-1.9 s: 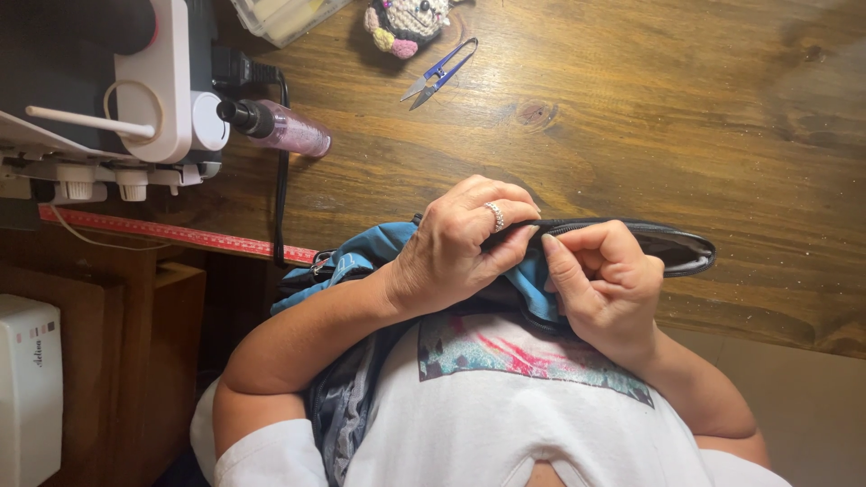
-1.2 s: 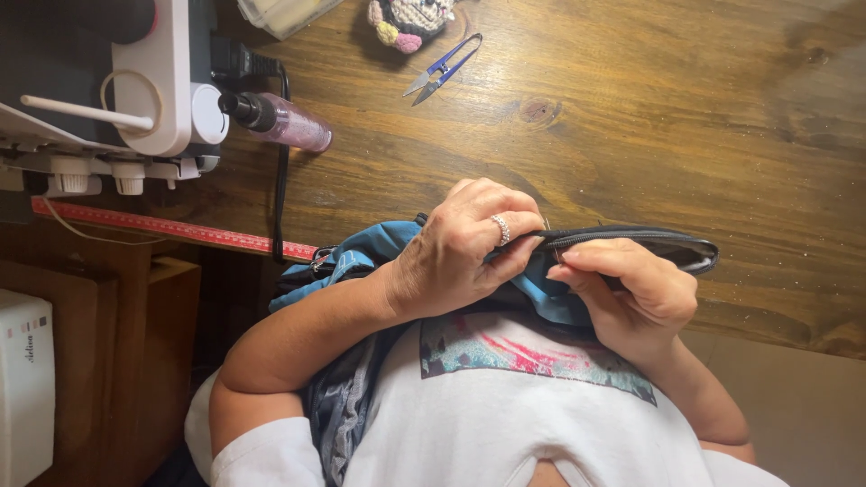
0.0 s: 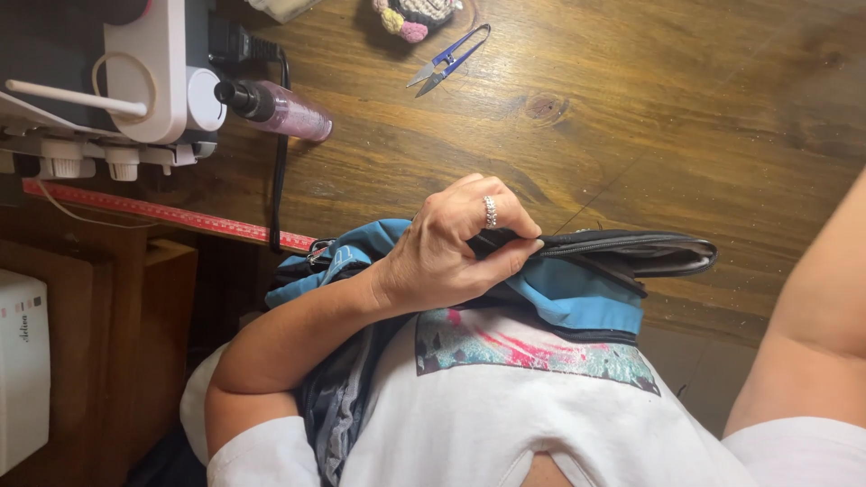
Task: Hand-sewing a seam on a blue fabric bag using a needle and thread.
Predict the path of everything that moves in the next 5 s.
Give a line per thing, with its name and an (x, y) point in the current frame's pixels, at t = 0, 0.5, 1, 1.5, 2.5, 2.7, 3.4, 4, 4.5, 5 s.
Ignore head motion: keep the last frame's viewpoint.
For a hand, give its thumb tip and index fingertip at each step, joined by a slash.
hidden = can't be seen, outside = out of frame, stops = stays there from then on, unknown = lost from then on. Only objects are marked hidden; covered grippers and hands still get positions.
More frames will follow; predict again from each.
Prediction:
sewing needle with dark thread: (606, 172) (662, 109) (559, 233) (559, 224) (555, 221) (556, 216) (550, 216) (550, 217) (557, 221) (654, 279)
left hand: (537, 239)/(527, 242) (535, 238)/(531, 236) (536, 236)/(528, 234) (539, 239)/(535, 233) (538, 231)/(528, 226) (540, 221)/(541, 231) (531, 226)/(537, 215) (532, 218)/(543, 212) (536, 220)/(540, 216) (535, 213)/(527, 191)

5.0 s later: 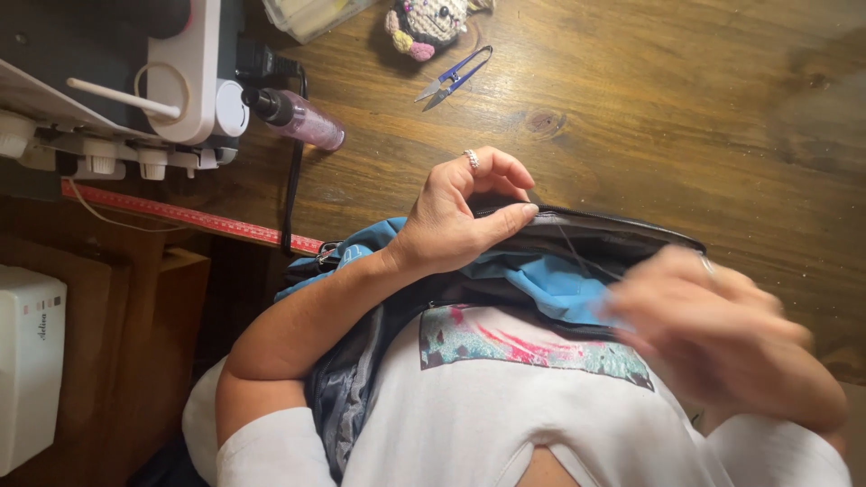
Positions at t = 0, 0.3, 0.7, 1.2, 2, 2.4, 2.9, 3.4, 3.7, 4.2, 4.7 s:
sewing needle with dark thread: (645, 270) (721, 312) (839, 377) (555, 240) (556, 242) (557, 243) (555, 248) hidden hidden hidden hidden
left hand: (534, 210)/(527, 190) (529, 217)/(531, 185) (532, 219)/(540, 211) (528, 217)/(535, 217) (528, 220)/(535, 220) (529, 219)/(535, 221) (538, 228)/(538, 234) (536, 230)/(542, 232) (538, 235)/(537, 234) (531, 226)/(536, 193) (526, 212)/(532, 206)

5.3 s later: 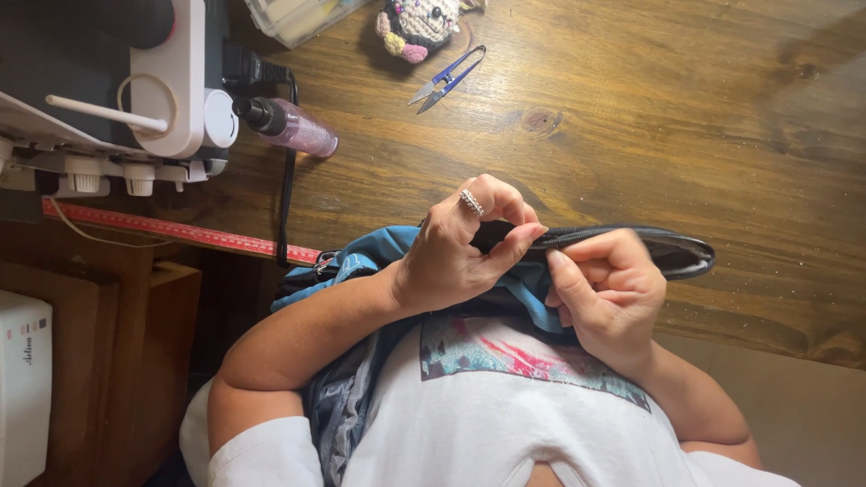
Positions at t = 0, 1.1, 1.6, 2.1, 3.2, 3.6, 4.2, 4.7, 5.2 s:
sewing needle with dark thread: (556, 246) (544, 229) hidden hidden (558, 220) (554, 229) (553, 235) (554, 249) (553, 247)
left hand: (534, 228)/(521, 224) (532, 246)/(512, 241) (529, 240)/(509, 241) (529, 245)/(524, 248) (534, 250)/(531, 249) (537, 248)/(530, 245) (538, 245)/(529, 239) (535, 237)/(528, 229) (532, 228)/(527, 221)
right hand: (558, 257)/(561, 253) (557, 235)/(549, 238) (661, 64)/(656, 83) unknown

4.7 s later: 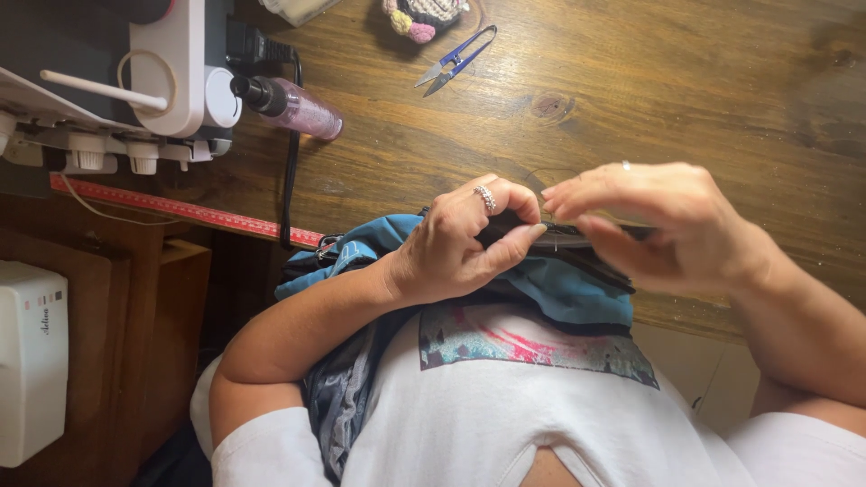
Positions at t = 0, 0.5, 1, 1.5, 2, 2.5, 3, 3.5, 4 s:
blue fabric bag with black zipper: (532, 273) (528, 275) (530, 276) (526, 281) (527, 279) (525, 286) stops
sewing needle with dark thread: (555, 243) (554, 241) (554, 240) (554, 238) (554, 234) (543, 245) (537, 253) (549, 250) (551, 251)
left hand: (536, 229)/(530, 221) (533, 220)/(529, 213) (533, 215)/(532, 214) (532, 224)/(533, 221) (531, 224)/(532, 221) (533, 238)/(534, 236) (533, 246)/(530, 245) (526, 236)/(528, 201) (528, 237)/(527, 205)
right hand: (579, 228)/(559, 217) (679, 416)/(651, 413) unknown

